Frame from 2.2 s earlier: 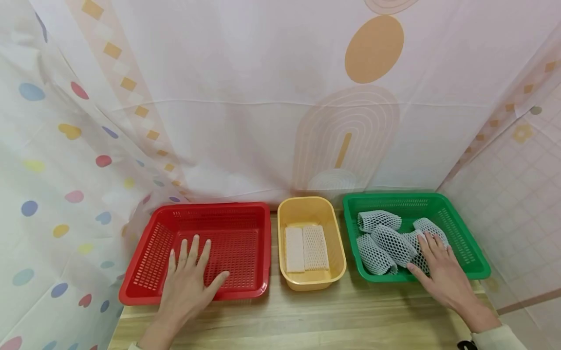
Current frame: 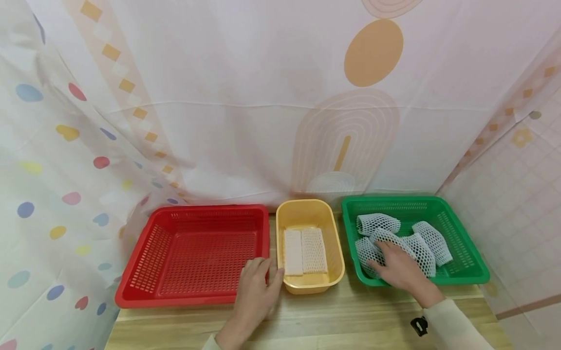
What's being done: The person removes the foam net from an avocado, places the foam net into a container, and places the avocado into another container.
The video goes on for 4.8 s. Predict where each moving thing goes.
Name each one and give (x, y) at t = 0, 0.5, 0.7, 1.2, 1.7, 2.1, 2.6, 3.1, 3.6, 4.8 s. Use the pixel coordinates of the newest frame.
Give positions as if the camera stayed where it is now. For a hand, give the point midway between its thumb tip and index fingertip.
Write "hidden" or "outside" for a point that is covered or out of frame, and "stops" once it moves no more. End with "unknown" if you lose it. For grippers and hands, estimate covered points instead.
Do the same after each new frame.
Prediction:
dark green avocado: (368, 258) (367, 256) (366, 256) (365, 255) (365, 252) (372, 248) (377, 239) (377, 236) (371, 239) (349, 276)
white foam net: (366, 255) (365, 254) (364, 253) (363, 252) (363, 249) (371, 245) (375, 237) (374, 231) (367, 235) (344, 271)
right hand: (357, 251) (356, 256) (356, 263) (357, 263) (358, 258) (364, 246) (368, 240) (365, 234) (357, 238) (334, 272)

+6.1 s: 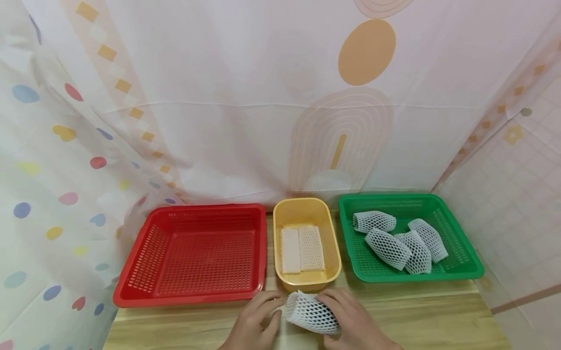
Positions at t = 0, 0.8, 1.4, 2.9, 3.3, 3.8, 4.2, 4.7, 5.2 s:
dark green avocado: (319, 315) (314, 317) (318, 316) (307, 316) (306, 316) (305, 316) (300, 318) (291, 312) (287, 312)
left hand: (271, 305) (277, 317) (278, 314) (288, 315) (300, 316) (297, 317) (289, 315) (280, 311) (278, 311)
right hand: (307, 313) (301, 314) (306, 312) (311, 314) (311, 315) (313, 317) (316, 315) (320, 312) (323, 309)

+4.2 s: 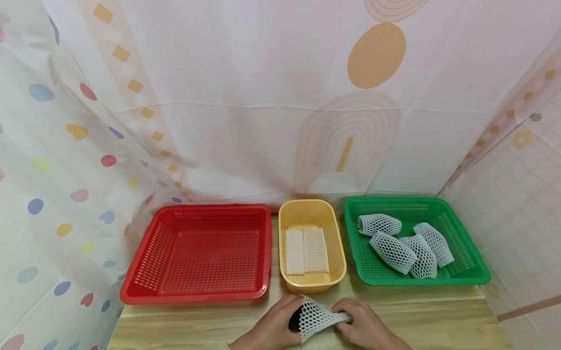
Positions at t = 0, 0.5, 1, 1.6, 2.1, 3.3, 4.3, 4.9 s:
dark green avocado: (303, 319) (295, 313) (291, 313) (276, 301) (258, 290) (227, 264) (218, 257) (217, 256)
white foam net: (319, 318) (321, 313) (323, 310) (332, 294) (334, 273) (316, 235) (301, 245) (301, 245)
left hand: (292, 316) (284, 311) (282, 312) (266, 299) (249, 288) (219, 261) (210, 255) (210, 253)
right hand: (320, 316) (323, 314) (327, 310) (335, 298) (332, 279) (310, 241) (300, 238) (328, 241)

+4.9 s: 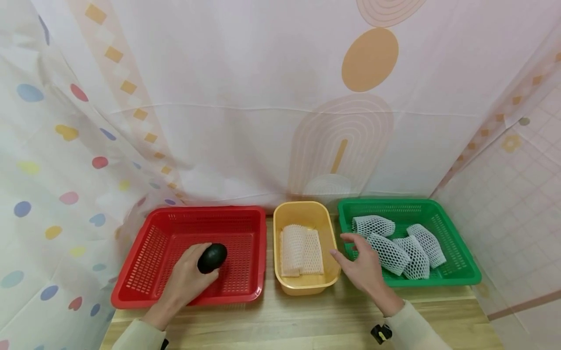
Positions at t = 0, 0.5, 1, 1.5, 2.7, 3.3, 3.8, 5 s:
dark green avocado: (211, 259) (210, 262) (208, 263) (206, 265) (202, 267) (196, 268) (191, 269) (191, 269)
dark green avocado: (390, 255) (390, 255) (383, 249) (381, 250) (382, 247) (389, 244) (391, 244) (379, 268)
white foam net: (389, 253) (389, 253) (379, 246) (378, 247) (378, 245) (385, 242) (386, 241) (375, 266)
left hand: (204, 256) (201, 258) (198, 261) (197, 264) (193, 266) (190, 257) (189, 249) (214, 263)
right hand: (323, 243) (355, 239) (365, 241) (368, 248) (372, 248) (377, 245) (379, 245) (362, 263)

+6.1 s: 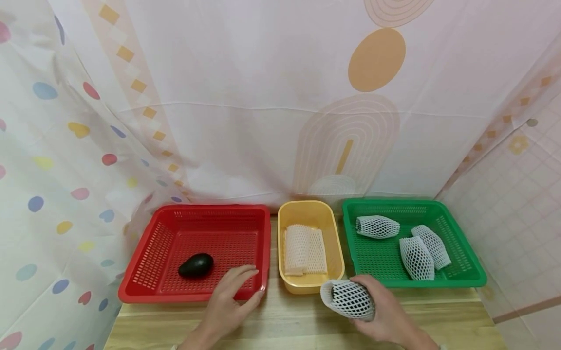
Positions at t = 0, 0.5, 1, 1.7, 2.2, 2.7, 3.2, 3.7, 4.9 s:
dark green avocado: (353, 300) (343, 310) (332, 317) (323, 321) (321, 321) (311, 323) (307, 323) (302, 324) (294, 323)
white foam net: (348, 298) (338, 308) (327, 316) (319, 321) (319, 321) (316, 323) (317, 322) (317, 322) (327, 318)
left hand: (249, 280) (263, 297) (276, 314) (288, 317) (291, 318) (290, 321) (293, 321) (294, 321) (287, 321)
right hand: (337, 297) (326, 306) (317, 313) (308, 317) (305, 316) (304, 320) (306, 318) (304, 319) (322, 318)

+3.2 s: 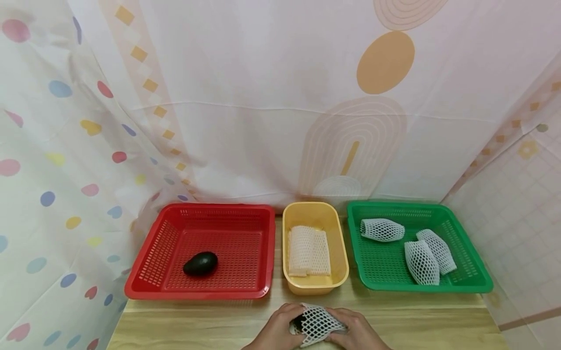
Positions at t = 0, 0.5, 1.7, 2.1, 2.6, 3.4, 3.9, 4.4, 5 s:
dark green avocado: (309, 324) (305, 324) (297, 324) (293, 318) (287, 313) (274, 303) (260, 283) (246, 266) (236, 258)
white foam net: (320, 324) (320, 323) (330, 320) (334, 315) (337, 312) (342, 286) (341, 262) (339, 245) (334, 233)
left hand: (296, 322) (296, 322) (290, 322) (285, 317) (279, 314) (265, 302) (251, 283) (238, 265) (229, 258)
right hand: (309, 319) (307, 320) (325, 319) (330, 317) (336, 314) (341, 289) (335, 264) (332, 246) (328, 232)

